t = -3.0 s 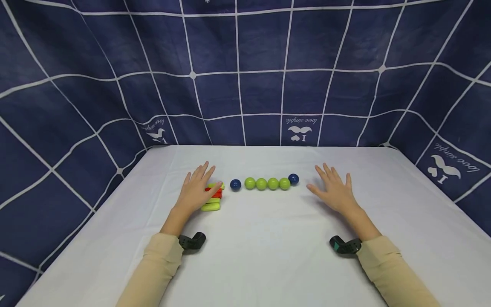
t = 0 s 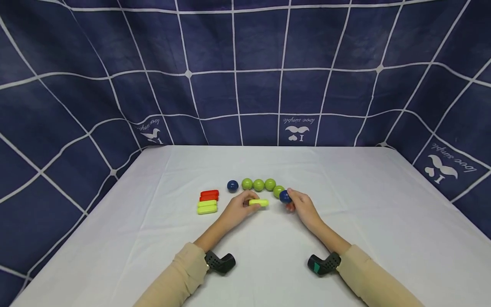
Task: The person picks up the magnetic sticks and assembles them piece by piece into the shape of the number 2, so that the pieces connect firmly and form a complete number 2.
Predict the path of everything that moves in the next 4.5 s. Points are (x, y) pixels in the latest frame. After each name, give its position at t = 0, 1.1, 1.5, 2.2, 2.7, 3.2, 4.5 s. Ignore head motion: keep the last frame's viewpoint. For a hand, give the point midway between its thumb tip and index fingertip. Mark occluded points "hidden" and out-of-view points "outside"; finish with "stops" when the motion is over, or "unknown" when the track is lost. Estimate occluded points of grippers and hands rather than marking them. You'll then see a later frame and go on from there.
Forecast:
dark blue magnetic ball: (285, 197) (277, 205) (276, 205) (276, 206) (276, 205) (281, 204) (281, 202)
dark blue magnetic ball: (232, 186) (232, 186) (232, 186) (232, 185) (233, 187) (248, 197) (250, 204)
left hand: (257, 205) (261, 206) (261, 208) (234, 186) (233, 188) (250, 198) (254, 207)
right hand: (285, 197) (274, 205) (272, 205) (271, 207) (271, 207) (275, 204) (276, 202)

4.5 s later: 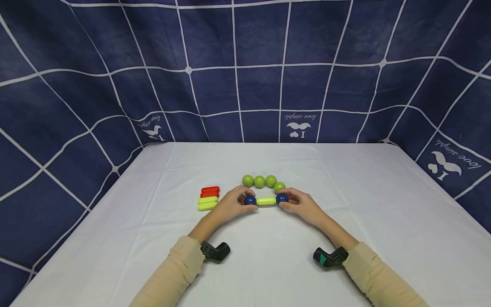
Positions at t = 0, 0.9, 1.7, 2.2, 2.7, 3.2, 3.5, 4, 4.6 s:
red magnetic stick: (210, 189) (210, 189) (210, 188) (207, 179) (222, 173) (265, 202) (274, 214) (278, 217) (279, 215)
left hand: (254, 204) (216, 185) (209, 188) (208, 177) (223, 173) (265, 198) (275, 209) (277, 213) (278, 212)

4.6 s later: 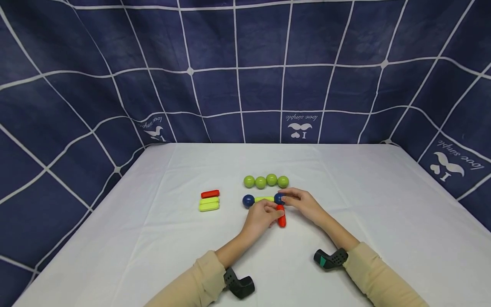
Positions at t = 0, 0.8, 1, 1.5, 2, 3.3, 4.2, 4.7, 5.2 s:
red magnetic stick: (281, 216) (282, 214) (282, 214) (282, 214) (282, 214) (282, 206) stops
green magnetic ball: (249, 182) (249, 182) (249, 182) (249, 182) (245, 179) (283, 222) stops
left hand: (279, 213) (275, 207) (260, 189) (246, 179) (243, 177) (280, 224) (275, 214) (215, 184) (211, 193)

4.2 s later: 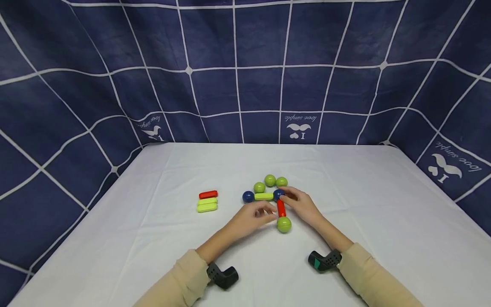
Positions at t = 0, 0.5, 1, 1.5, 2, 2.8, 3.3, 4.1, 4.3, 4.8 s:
red magnetic stick: (208, 194) (208, 194) (210, 194) (235, 189) (263, 222) stops
left hand: (274, 216) (214, 185) (209, 193) (239, 190) (267, 226) (272, 228) (272, 227) (272, 225) (272, 226) (259, 194)
right hand: (277, 193) (279, 193) (279, 192) (279, 193) (279, 193) (278, 193) (278, 193) (272, 227) stops

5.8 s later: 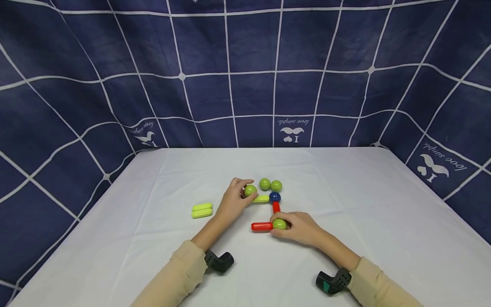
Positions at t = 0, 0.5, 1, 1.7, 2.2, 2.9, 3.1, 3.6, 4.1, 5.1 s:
green magnetic ball: (279, 225) (280, 225) (279, 223) (278, 218) stops
green magnetic ball: (250, 191) (240, 214) (241, 216) stops
yellow-green magnetic stick: (203, 206) (203, 206) (203, 206) (203, 206) (203, 206) (203, 206) (203, 206) (204, 203) (221, 204) (242, 236)
yellow-green magnetic stick: (203, 213) (203, 213) (203, 213) (203, 213) (203, 213) (203, 213) (203, 213) (203, 214) (220, 216) (203, 214)
left hand: (253, 190) (246, 215) (244, 220) (245, 224) (244, 219) (199, 202) (203, 206) (204, 204) (222, 206) (240, 223)
right hand: (268, 233) (268, 232) (268, 231) (267, 224) (268, 222) stops

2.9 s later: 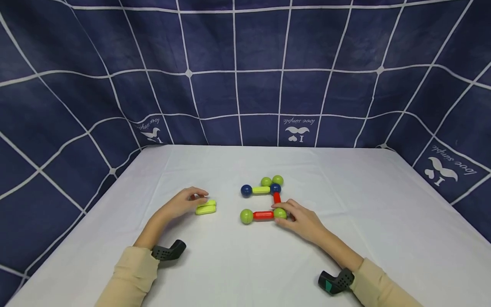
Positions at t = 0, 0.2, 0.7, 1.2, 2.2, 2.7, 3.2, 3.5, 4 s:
yellow-green magnetic stick: (208, 203) (207, 203) (208, 200) (225, 201) (246, 234) stops
yellow-green magnetic stick: (206, 210) (206, 210) (207, 211) (224, 213) (207, 211) stops
left hand: (203, 199) (207, 203) (209, 201) (226, 204) (244, 221) (247, 220) (251, 216) stops
right hand: (271, 217) (271, 217) (271, 218) (271, 218) (271, 217) (271, 217) (271, 218) (271, 218) (273, 205)

